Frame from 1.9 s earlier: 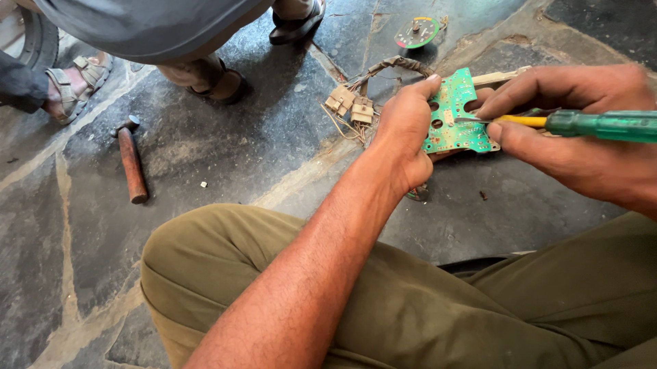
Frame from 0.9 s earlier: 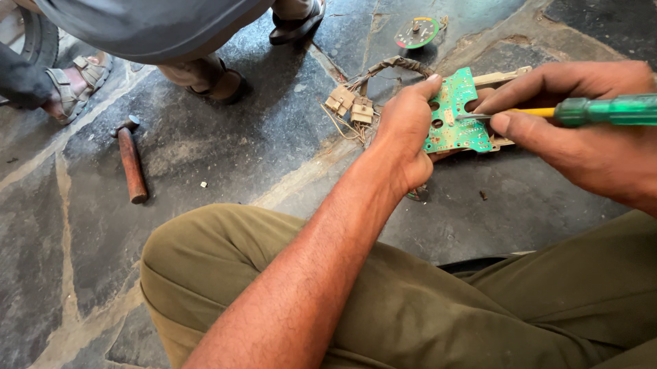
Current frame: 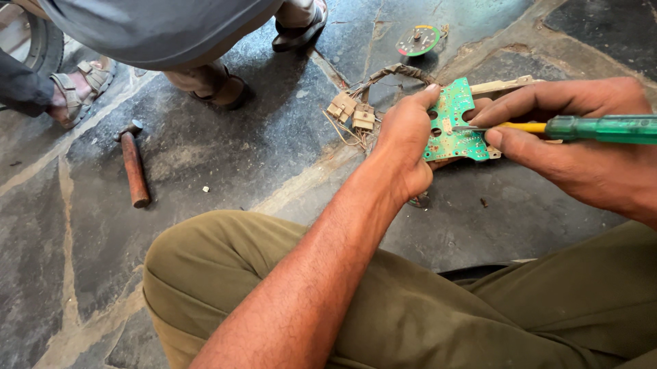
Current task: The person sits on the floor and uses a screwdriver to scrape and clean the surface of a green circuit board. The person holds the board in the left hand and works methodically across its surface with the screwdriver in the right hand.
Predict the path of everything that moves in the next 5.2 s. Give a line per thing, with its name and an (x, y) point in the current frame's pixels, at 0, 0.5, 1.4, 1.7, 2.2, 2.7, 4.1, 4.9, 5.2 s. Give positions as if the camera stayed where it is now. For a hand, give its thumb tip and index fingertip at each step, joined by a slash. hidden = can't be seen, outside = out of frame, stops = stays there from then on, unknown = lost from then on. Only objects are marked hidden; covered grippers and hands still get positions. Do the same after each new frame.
green-handled screwdriver: (569, 128) (565, 128) (560, 125) (554, 127) (564, 128) stops

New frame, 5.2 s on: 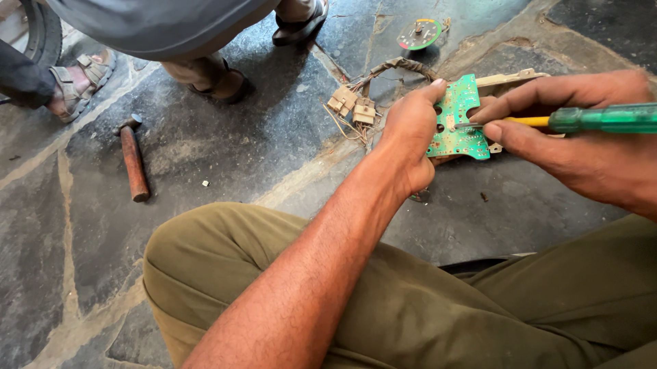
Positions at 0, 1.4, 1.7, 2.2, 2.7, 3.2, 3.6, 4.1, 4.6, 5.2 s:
green circuit board: (459, 121) (461, 117) (459, 117) (447, 116) (442, 114) (442, 114) (440, 119) (442, 121) (440, 121) (433, 131)
green-handled screwdriver: (570, 120) (581, 117) (578, 115) (567, 128) (556, 141) (561, 139) (554, 154) (544, 161) (538, 179) (515, 195)
left hand: (438, 81)/(455, 93) (438, 79)/(461, 83) (439, 77)/(467, 73) (406, 67)/(455, 69) (419, 81)/(452, 71) (419, 86)/(450, 72) (417, 90)/(445, 76) (421, 93)/(449, 81) (418, 96)/(440, 83) (411, 107)/(436, 94)
right hand: (492, 125)/(484, 115) (501, 121)/(491, 111) (500, 118)/(493, 110) (494, 125)/(488, 109) (482, 147)/(483, 128) (482, 135)/(488, 117) (476, 149)/(484, 130) (471, 150)/(479, 129) (468, 161)/(476, 142) (462, 176)/(465, 151)

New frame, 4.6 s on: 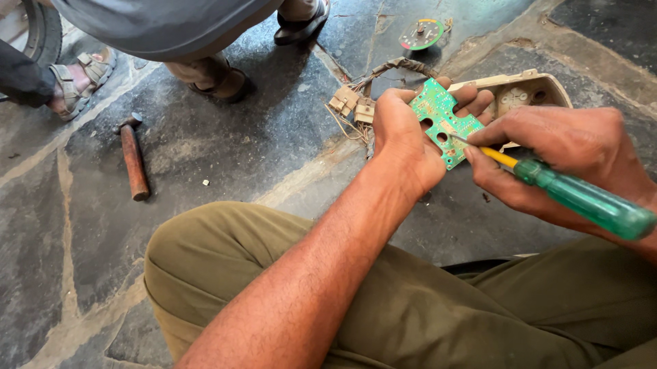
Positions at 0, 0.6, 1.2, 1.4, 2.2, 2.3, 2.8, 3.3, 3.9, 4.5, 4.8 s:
green circuit board: (445, 120) (438, 130) stops
green-handled screwdriver: (544, 178) (521, 194) (514, 205) (514, 208) (505, 209) (506, 209) (508, 209) (503, 210) (507, 208) stops
left hand: (423, 94)/(445, 81) (416, 105)/(441, 92) (412, 104)/(440, 91) (412, 105)/(440, 91) (411, 105)/(437, 92) stops
right hand: (474, 160)/(482, 140) (467, 174)/(471, 149) (464, 177)/(469, 152) (465, 176)/(469, 152) (464, 183)/(464, 153) (464, 185)/(461, 154) (462, 180)/(462, 153) (460, 185)/(458, 156) (459, 182)/(459, 156) (463, 182)/(459, 156) (459, 178)/(462, 154)

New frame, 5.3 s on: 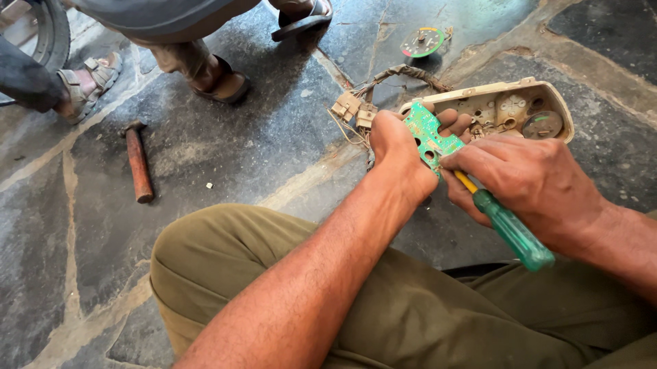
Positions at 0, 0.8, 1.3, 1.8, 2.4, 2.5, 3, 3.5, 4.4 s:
green circuit board: (430, 138) (427, 142) (429, 157) (434, 166) (436, 170) (437, 171) (435, 180) stops
green-handled screwdriver: (493, 210) (491, 207) (491, 107) (505, 109) (504, 115) (503, 113) (500, 120) stops
left hand: (408, 114)/(429, 105) (407, 119)/(431, 110) (409, 125)/(428, 129) (424, 126)/(435, 132) (423, 134)/(432, 137) (425, 135)/(433, 138) (424, 141)/(432, 145) stops
right hand: (454, 185)/(455, 160) (451, 183)/(454, 158) (438, 144)/(441, 145) (453, 143)/(450, 142) (456, 152)/(450, 151) (456, 151)/(451, 151) (455, 160)/(450, 160) (450, 163)/(448, 165) (455, 161)/(450, 161)

